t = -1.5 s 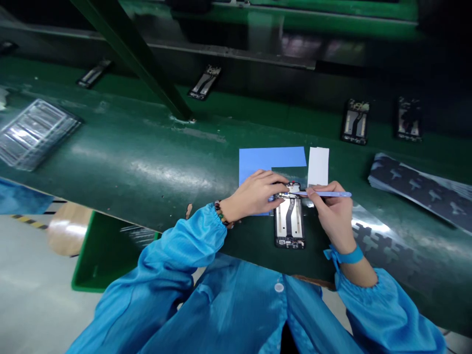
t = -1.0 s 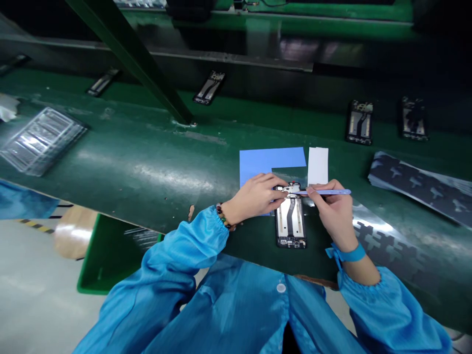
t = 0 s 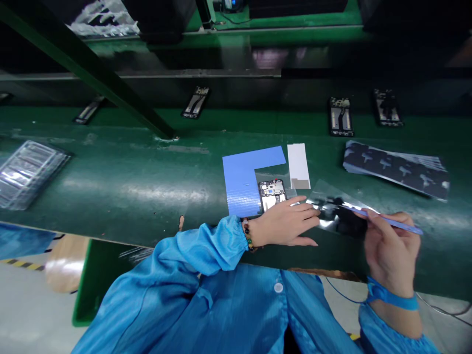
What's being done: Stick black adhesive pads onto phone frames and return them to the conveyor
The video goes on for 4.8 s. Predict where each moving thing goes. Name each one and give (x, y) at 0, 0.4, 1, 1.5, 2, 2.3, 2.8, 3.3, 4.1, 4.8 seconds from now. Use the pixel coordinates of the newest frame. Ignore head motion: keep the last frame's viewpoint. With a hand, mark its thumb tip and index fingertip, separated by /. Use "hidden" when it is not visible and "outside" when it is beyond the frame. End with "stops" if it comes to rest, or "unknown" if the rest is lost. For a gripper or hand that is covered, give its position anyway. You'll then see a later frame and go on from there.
blue tweezers: (385, 220) (328, 202) (311, 200) (312, 200) (391, 188) (415, 178) (421, 166) (394, 117) (329, 166) (338, 170)
black phone frame: (274, 202) (278, 213) (275, 212) (273, 211) (274, 211) (278, 236) (299, 119) (288, 95) stops
black phone frame: (341, 116) (341, 116) (341, 116) (341, 116) (341, 116) (341, 116) (341, 116) (381, 114) (268, 192) (282, 204)
black adhesive pad: (330, 211) (289, 199) (270, 196) (269, 195) (273, 196) (280, 221) (300, 113) (288, 90) stops
left hand: (321, 247)/(315, 225) (270, 195)/(272, 183) (270, 196)/(273, 184) (270, 195)/(274, 186) (278, 223)/(286, 207) (281, 278)/(290, 257) (278, 134)/(291, 128) (256, 143)/(262, 138) (277, 174)/(269, 157) (302, 204)/(297, 190)
right hand: (366, 211)/(386, 222) (312, 197)/(330, 204) (295, 194)/(312, 202) (295, 194)/(310, 202) (382, 181)/(377, 176) (404, 166)/(399, 160) (415, 158)/(396, 159) (355, 129)/(376, 127) (326, 184)/(314, 185) (321, 168)/(324, 168)

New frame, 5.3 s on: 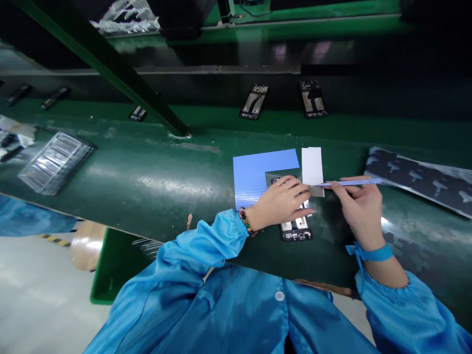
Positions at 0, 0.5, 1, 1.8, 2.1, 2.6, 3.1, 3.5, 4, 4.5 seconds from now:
blue tweezers: (348, 183) (348, 182) (354, 182) (353, 185) (344, 230) (328, 236) (412, 245) (425, 256) (362, 203) (375, 197)
black adhesive pad: hidden hidden hidden hidden hidden (360, 234) (360, 234) (361, 234) (315, 199) (322, 194)
left hand: (315, 213)/(309, 197) (313, 212)/(310, 197) (314, 212)/(310, 196) (312, 217)/(310, 197) (289, 237)/(291, 229) (286, 245)/(287, 241) (307, 254)/(301, 244) (353, 273)/(348, 244) (288, 193)/(288, 183) (283, 193)/(286, 183)
right hand: (331, 180)/(342, 182) (331, 179)/(342, 182) (334, 179)/(347, 181) (334, 179)/(346, 181) (326, 223)/(337, 227) (310, 232)/(314, 235) (387, 236)/(391, 237) (395, 242)/(415, 252) (345, 195)/(362, 202) (352, 189)/(372, 195)

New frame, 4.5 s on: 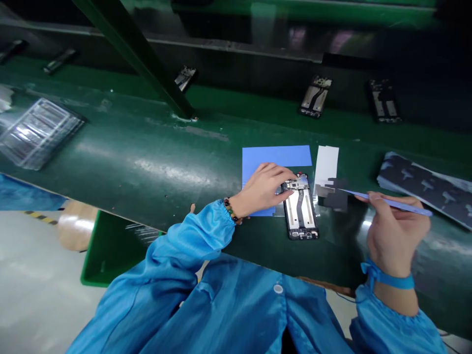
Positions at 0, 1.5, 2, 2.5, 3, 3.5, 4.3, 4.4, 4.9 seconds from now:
blue tweezers: (389, 203) (306, 178) (314, 198) (336, 186) (333, 180) (335, 179) (404, 217) (406, 214) (360, 202)
black adhesive pad: (334, 195) (348, 220) (348, 220) hidden hidden hidden (351, 214) (353, 213) (315, 196)
left hand: (292, 190)/(296, 180) (264, 170)/(279, 174) (266, 173)/(281, 174) (277, 175)/(288, 174) (295, 188)/(299, 178) (294, 189)/(295, 186) (344, 251)/(338, 226) (343, 251)/(340, 227) (293, 188)/(300, 175)
right hand: (367, 192)/(386, 200) (290, 176)/(300, 178) (300, 196)/(312, 199) (317, 184)/(330, 187) (318, 177)/(330, 179) (320, 175)/(333, 178) (380, 211)/(398, 216) (381, 208)/(400, 216) (347, 194)/(363, 205)

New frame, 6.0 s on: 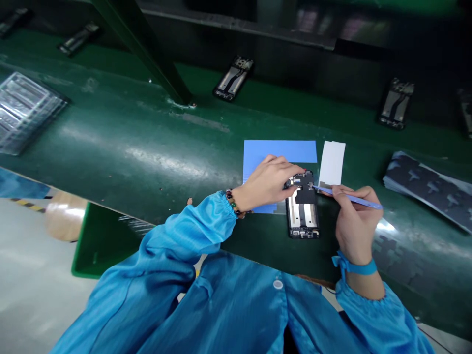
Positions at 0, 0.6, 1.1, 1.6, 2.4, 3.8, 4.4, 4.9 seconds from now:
blue tweezers: (349, 197) (398, 194) (423, 123) (415, 141) (397, 187) (371, 184) (333, 240) (330, 240)
black phone frame: (302, 205) (303, 204) (297, 235) (347, 147) (378, 103) stops
black phone frame: (396, 102) (396, 102) (424, 102) (377, 142) (306, 201) (307, 209) (303, 207) (302, 208)
black adhesive pad: (304, 190) (304, 191) (303, 223) (354, 134) (380, 95) stops
left hand: (295, 185)/(303, 174) (293, 187)/(311, 179) (282, 276)/(299, 264) (301, 158)/(328, 161) (309, 171)/(313, 154) (323, 212)/(320, 192) (288, 243)/(283, 238) (286, 241)/(284, 238)
right hand: (333, 188)/(348, 198) (389, 184)/(386, 183) (411, 115)/(419, 123) unknown

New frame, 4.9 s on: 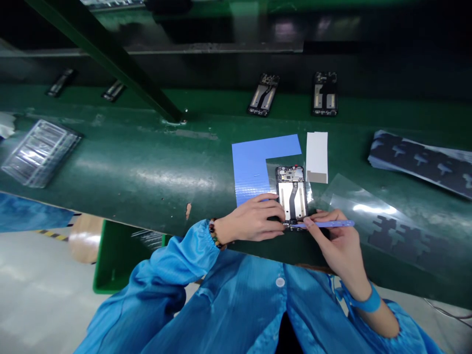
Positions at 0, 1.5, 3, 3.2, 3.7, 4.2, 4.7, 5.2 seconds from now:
blue tweezers: (323, 224) (308, 186) (389, 183) (458, 231) outside (350, 189) (336, 189) (333, 188)
black adhesive pad: (383, 232) (383, 232) (383, 232) (383, 232) (397, 223) (304, 184) (284, 181) (286, 181)
left hand: (282, 232)/(281, 230) (266, 171)/(280, 171) (288, 182)/(288, 182) (316, 206)/(307, 204) (385, 276)/(374, 238) (288, 180)/(294, 168) (285, 181)/(293, 168) (286, 180)/(291, 171)
right hand: (306, 220)/(316, 224) (291, 185)/(306, 186) (361, 179)/(384, 183) (423, 220)/(451, 228) (443, 229)/outside (336, 182)/(355, 191) (316, 181)/(335, 190) (315, 181)/(334, 190)

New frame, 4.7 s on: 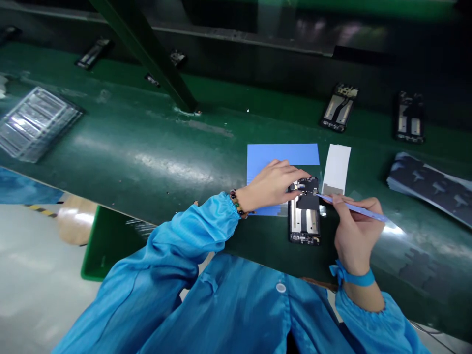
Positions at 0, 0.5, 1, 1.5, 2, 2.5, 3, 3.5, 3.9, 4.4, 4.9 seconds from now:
blue tweezers: (354, 207) (351, 206) (419, 188) (355, 116) (438, 140) (378, 187) (344, 189) (316, 205) (349, 194) (347, 193) (416, 198)
black phone frame: (305, 210) (304, 211) (307, 210) (302, 254) (310, 96) (325, 102) stops
black phone frame: (339, 107) (339, 107) (339, 107) (360, 107) (412, 114) (306, 213) (305, 220) stops
black adhesive pad: (308, 195) (309, 195) (311, 195) (309, 239) (313, 88) (328, 92) stops
left hand: (299, 190)/(309, 178) (300, 189)/(306, 181) (302, 202)/(315, 192) (291, 281)/(301, 279) (293, 110)/(307, 105) (320, 186)/(320, 170) (287, 174)/(297, 175) (283, 177)/(293, 179) (286, 178)/(296, 180) (294, 193)/(303, 198) (306, 203)/(304, 201)
right hand: (334, 196)/(352, 208) (333, 196)/(350, 207) (409, 177)/(403, 177) (331, 123)/(352, 116) (391, 132)/(434, 127) (384, 187)/(362, 182) (326, 186)/(319, 180) (295, 204)/(305, 206) (325, 189)/(336, 194) (324, 188)/(334, 193) (387, 186)/(404, 194)

